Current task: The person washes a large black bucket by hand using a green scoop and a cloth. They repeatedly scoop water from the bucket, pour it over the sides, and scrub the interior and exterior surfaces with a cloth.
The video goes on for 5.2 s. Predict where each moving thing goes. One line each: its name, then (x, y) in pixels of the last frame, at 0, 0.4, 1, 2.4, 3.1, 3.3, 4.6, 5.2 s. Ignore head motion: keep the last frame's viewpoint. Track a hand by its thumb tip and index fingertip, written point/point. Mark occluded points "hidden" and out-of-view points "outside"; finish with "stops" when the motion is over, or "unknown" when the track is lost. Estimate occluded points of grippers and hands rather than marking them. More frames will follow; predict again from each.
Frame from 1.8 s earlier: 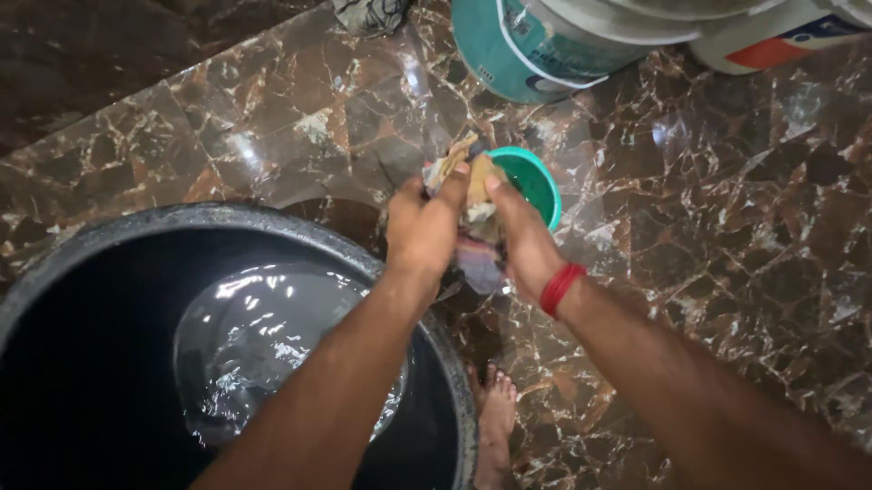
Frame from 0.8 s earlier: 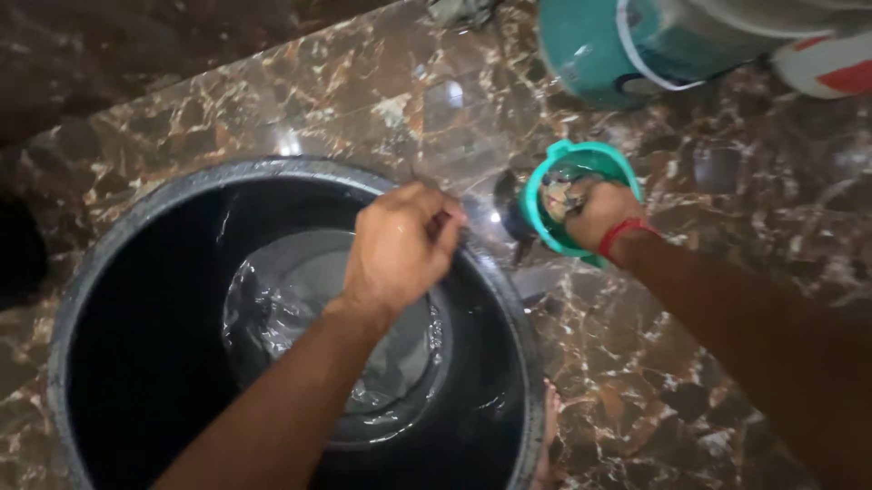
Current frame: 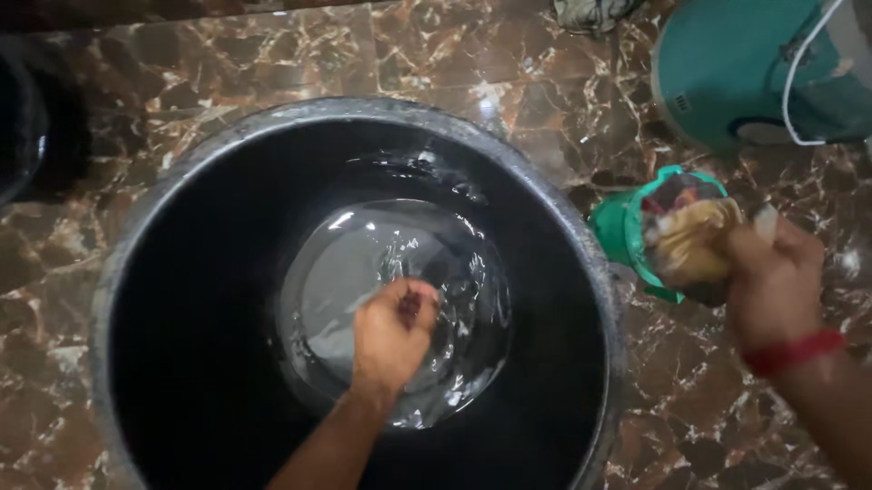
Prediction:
large black plastic tub: (357, 320) (357, 320) (357, 320) (357, 320) (357, 320) (357, 320) (357, 139) (349, 94)
multicoloured cleaning cloth: (695, 242) (337, 227) (398, 251) (497, 319) (354, 297) (161, 39) outside outside
left hand: (428, 294)/(432, 289) (307, 247)/(298, 230) (340, 336)/(316, 286) (410, 396)/(373, 358) (227, 301)/(212, 235) (149, 205)/(123, 108) outside outside
right hand: (722, 220)/(701, 218) (339, 260)/(356, 238) (412, 293)/(381, 250) (506, 341)/(490, 324) (350, 306)/(345, 266) (225, 136)/(180, 71) outside outside

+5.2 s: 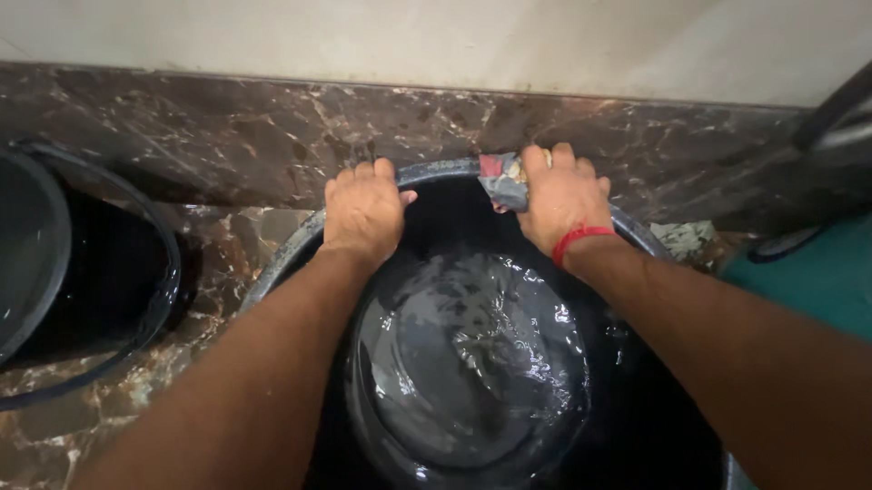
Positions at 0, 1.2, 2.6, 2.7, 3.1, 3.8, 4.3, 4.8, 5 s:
large black plastic tub: (477, 354) (488, 385) (489, 399) (489, 399) (483, 406) (470, 387) (462, 396) (474, 409) (480, 406)
multicoloured cleaning cloth: (505, 181) (514, 203) (427, 373) (421, 344) (316, 402) (347, 370) (594, 437) outside (309, 394)
left hand: (414, 195)/(385, 180) (425, 232)/(403, 187) (404, 354)/(390, 362) (388, 348)/(376, 355) (304, 330)/(264, 305) (307, 324)/(279, 316) (295, 330)/(260, 321) (304, 329)/(267, 312) (302, 327)/(267, 314)
right hand: (521, 214)/(527, 164) (526, 241)/(533, 183) (413, 329)/(425, 341) (408, 310)/(412, 326) (306, 407)/(310, 382) (323, 400)/(320, 382) (576, 473)/(580, 435) outside (296, 409)/(308, 383)

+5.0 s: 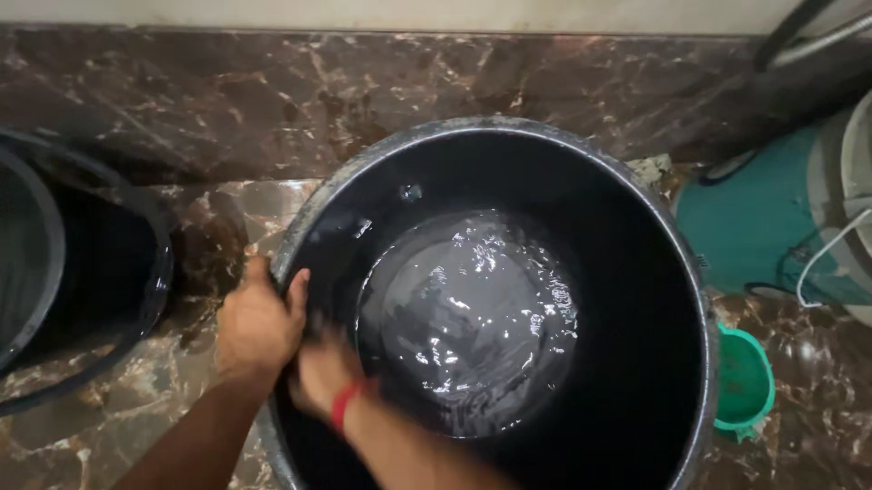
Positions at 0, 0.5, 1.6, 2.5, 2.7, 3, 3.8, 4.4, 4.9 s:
large black plastic tub: (490, 324) (485, 302) (472, 257) (447, 276) (430, 274) (416, 270) (417, 260) (457, 277) (461, 357)
multicoloured cleaning cloth: (313, 340) (291, 189) (467, 134) (404, 125) (416, 138) (470, 159) (434, 141) (529, 109) (615, 139)
left hand: (302, 272)/(261, 263) (294, 270)/(262, 270) (396, 150)/(378, 148) (360, 169)/(350, 160) (290, 204)/(280, 188) (254, 261)/(225, 258) (305, 186)/(287, 167) (311, 139)/(289, 109) (289, 183)/(250, 133)
right hand: (303, 356)/(310, 330) (302, 226)/(289, 181) (467, 132)/(474, 100) (398, 150)/(399, 106) (412, 152)/(419, 110) (458, 165)/(473, 136) (427, 152)/(436, 112) (513, 106)/(525, 59) (576, 191)/(617, 62)

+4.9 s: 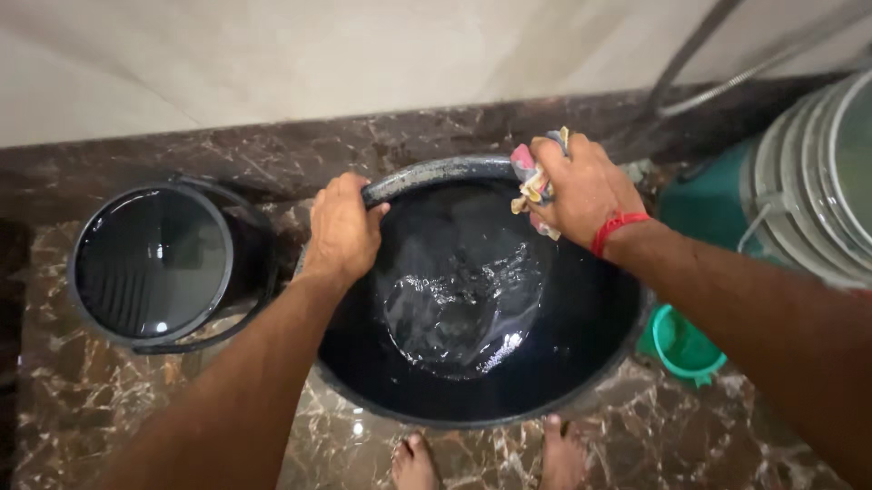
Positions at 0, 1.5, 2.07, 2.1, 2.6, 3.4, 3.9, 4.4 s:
large black plastic tub: (470, 293) (492, 434) (465, 446) (466, 441) (474, 355) (463, 367) (489, 362) (496, 346)
multicoloured cleaning cloth: (537, 184) outside outside outside outside (585, 366) (487, 252) (462, 229)
left hand: (383, 211)/(365, 188) outside outside outside (352, 436)/(387, 415) (486, 347)/(449, 282) (476, 326)/(444, 262) (482, 331)/(449, 263)
right hand: (522, 209)/(534, 150) outside outside outside outside/(527, 428) (571, 359)/(579, 278) (491, 285)/(482, 245) (463, 270)/(455, 226)

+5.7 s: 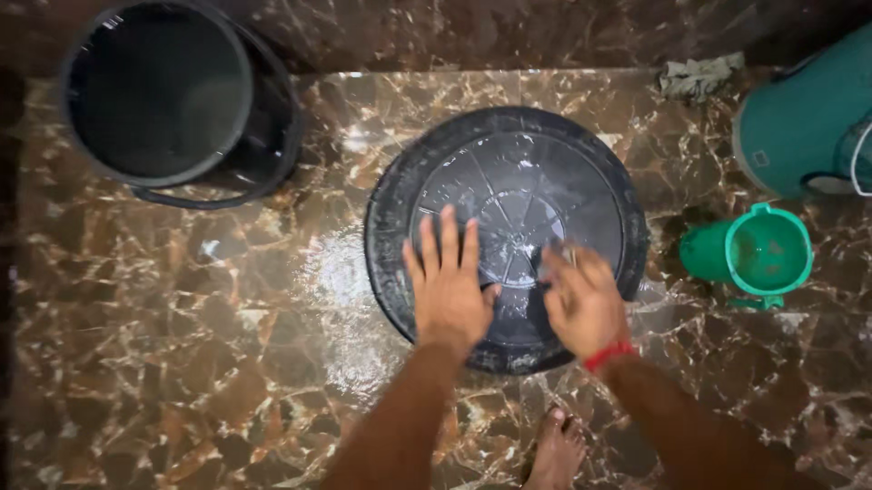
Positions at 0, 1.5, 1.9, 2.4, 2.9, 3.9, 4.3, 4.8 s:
large black plastic tub: (507, 240) (467, 235) (462, 234) (469, 222) (465, 229) (460, 225) (449, 230) (451, 220)
multicoloured cleaning cloth: (559, 261) (526, 177) (464, 139) (429, 146) (433, 151) (410, 127) (528, 139) (533, 149)
left hand: (498, 282)/(465, 220) (439, 227)/(408, 169) (438, 219)/(409, 161) (439, 212)/(415, 159) (437, 196)/(407, 143) (430, 196)/(405, 148) stops
right hand: (552, 289)/(545, 252) (522, 199)/(514, 161) (469, 177)/(458, 142) (439, 171)/(427, 130) (445, 175)/(429, 156) (427, 147)/(415, 122) (525, 162)/(520, 127) (542, 182)/(533, 151)

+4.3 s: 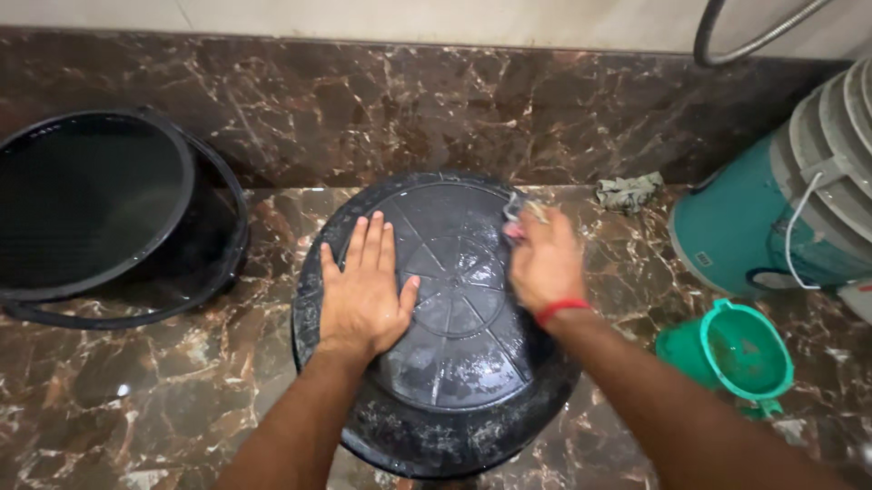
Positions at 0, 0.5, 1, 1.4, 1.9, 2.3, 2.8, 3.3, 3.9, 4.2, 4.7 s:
large black plastic tub: (439, 320) (441, 308) (453, 298) (448, 301) (463, 310) (478, 305) (495, 320) (488, 313) (490, 325) (490, 314) (468, 325)
multicoloured cleaning cloth: (522, 219) (528, 229) (353, 250) (466, 264) (503, 320) (452, 287) (462, 198) (528, 235) (448, 218) (520, 238) (428, 206)
left hand: (416, 281)/(386, 226) (415, 283)/(382, 229) (345, 263)/(319, 245) (351, 267)/(335, 255) (359, 276)/(339, 261) (381, 301)/(354, 285) (396, 307)/(363, 289) (394, 306)/(363, 287) (448, 240)/(440, 217) (444, 216)/(437, 195) (420, 228)/(411, 207)
right hand: (521, 243)/(513, 207) (540, 264)/(528, 232) (373, 249)/(362, 213) (481, 285)/(464, 253) (520, 324)/(488, 306) (478, 304)/(457, 282) (464, 214)/(464, 208) (501, 197)/(492, 195) (444, 218)/(446, 212) (516, 203)/(515, 201) (431, 202)/(437, 201)

